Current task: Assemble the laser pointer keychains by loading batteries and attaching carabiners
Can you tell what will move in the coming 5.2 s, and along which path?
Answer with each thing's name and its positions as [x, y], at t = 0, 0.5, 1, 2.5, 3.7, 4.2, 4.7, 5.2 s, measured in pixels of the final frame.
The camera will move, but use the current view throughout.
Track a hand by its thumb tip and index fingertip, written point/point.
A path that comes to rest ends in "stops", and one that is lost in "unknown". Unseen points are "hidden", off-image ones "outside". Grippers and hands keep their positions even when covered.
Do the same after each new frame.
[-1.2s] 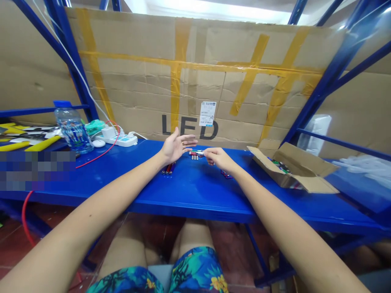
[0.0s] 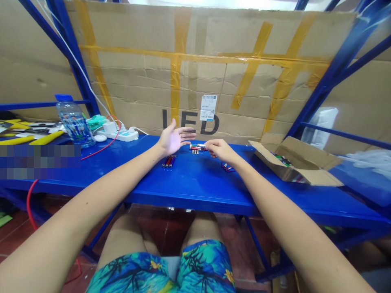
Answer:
left hand: [175, 118]/[195, 128] [175, 118]/[195, 128] [175, 119]/[195, 128] [169, 119]/[179, 132] [175, 133]/[178, 136] [176, 134]/[179, 138] [175, 149]/[177, 151] [175, 154]/[176, 157]
right hand: [205, 146]/[206, 151] [205, 145]/[205, 151] [208, 144]/[207, 149] [204, 140]/[204, 144] [201, 144]/[198, 144] [202, 143]/[197, 144] [203, 138]/[198, 138] [181, 159]/[171, 161]

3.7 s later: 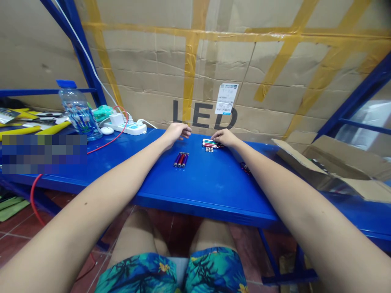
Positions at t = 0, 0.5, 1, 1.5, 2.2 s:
blue laser pointer: [185, 160] [185, 160] [185, 160] [185, 160] [231, 147]
left hand: [187, 127]/[191, 131] [189, 129]/[192, 133] [188, 145]/[190, 148] [187, 152]/[188, 154] [191, 153]/[192, 154]
right hand: [215, 140]/[211, 140] [216, 140]/[210, 140] [219, 133]/[213, 134] [195, 158]/[183, 159] [228, 146]/[229, 144]

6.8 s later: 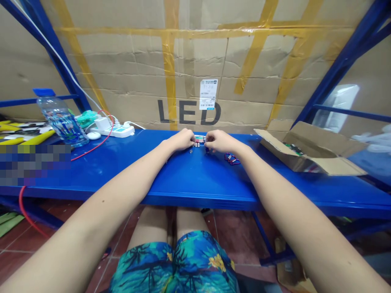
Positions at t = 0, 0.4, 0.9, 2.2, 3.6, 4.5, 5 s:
button battery stack: [194, 143] [187, 146] [184, 148] [202, 140] hidden hidden hidden
left hand: [193, 144]/[193, 147] [185, 146]/[187, 148] [182, 147]/[185, 148] [204, 140]/[204, 143] [202, 140]/[203, 140] [186, 152]/[188, 153] [202, 138]/[205, 140]
right hand: [207, 145]/[207, 145] [204, 147]/[204, 145] [202, 151]/[199, 149] [203, 145]/[202, 144] stops

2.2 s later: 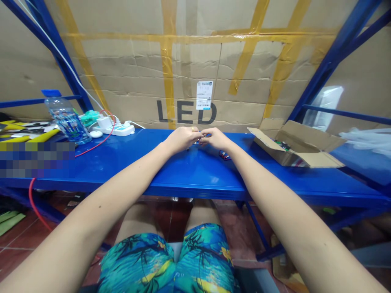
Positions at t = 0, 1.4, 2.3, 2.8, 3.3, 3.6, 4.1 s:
blue laser pointer: [200, 138] [200, 139] [201, 139] [200, 140] [197, 136] [188, 126] [189, 124]
small silver end cap: [188, 148] [188, 148] [188, 148] [188, 148] [188, 148] [188, 148] [196, 136]
left hand: [199, 138]/[200, 140] [198, 137]/[199, 138] [184, 149]/[185, 150] [198, 136]/[200, 138] [198, 137]/[198, 135] [192, 128]/[192, 128] [191, 130]/[194, 125]

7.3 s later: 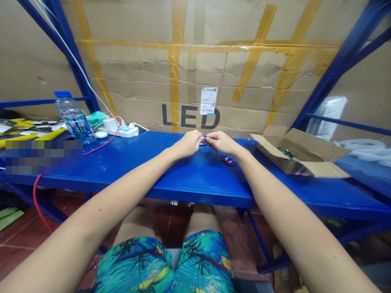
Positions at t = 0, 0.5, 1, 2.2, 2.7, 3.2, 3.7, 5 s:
blue laser pointer: [202, 140] [204, 140] [203, 139] [198, 133] [195, 133] [194, 131] [200, 136] [204, 137]
small silver end cap: [205, 139] hidden hidden [206, 159] [199, 169] [203, 145] [206, 137] [207, 136]
left hand: [202, 138]/[202, 144] [204, 142]/[205, 144] [202, 139]/[204, 141] [202, 135]/[202, 137] [198, 133]/[198, 136] [196, 133]/[196, 133] [204, 136]/[198, 141] [204, 140]/[202, 140]
right hand: [206, 141]/[212, 146] [206, 141]/[215, 146] [205, 140]/[213, 144] [209, 158]/[211, 157] [199, 167]/[195, 165] [203, 149]/[202, 151] [204, 135]/[208, 136] [208, 136]/[208, 141]

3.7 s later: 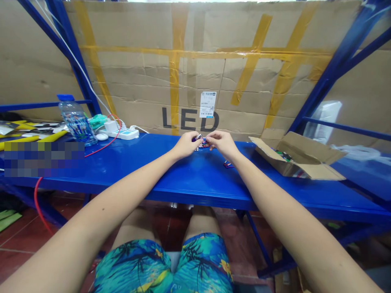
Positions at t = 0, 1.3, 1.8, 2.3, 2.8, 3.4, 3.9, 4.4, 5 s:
blue laser pointer: [199, 138] [203, 139] [200, 138] [201, 137] [203, 141] [207, 140] stops
left hand: [203, 139]/[197, 143] [203, 143]/[201, 142] [198, 139]/[199, 137] [201, 138]/[199, 137] [203, 137]/[206, 131] [177, 116]/[192, 122] [179, 117]/[195, 123] [181, 117]/[197, 126] [181, 118]/[197, 127]
right hand: [203, 137]/[207, 138] [206, 138]/[206, 144] [210, 131]/[211, 139] [211, 141]/[210, 143] [205, 143]/[208, 148] [211, 138]/[218, 142] stops

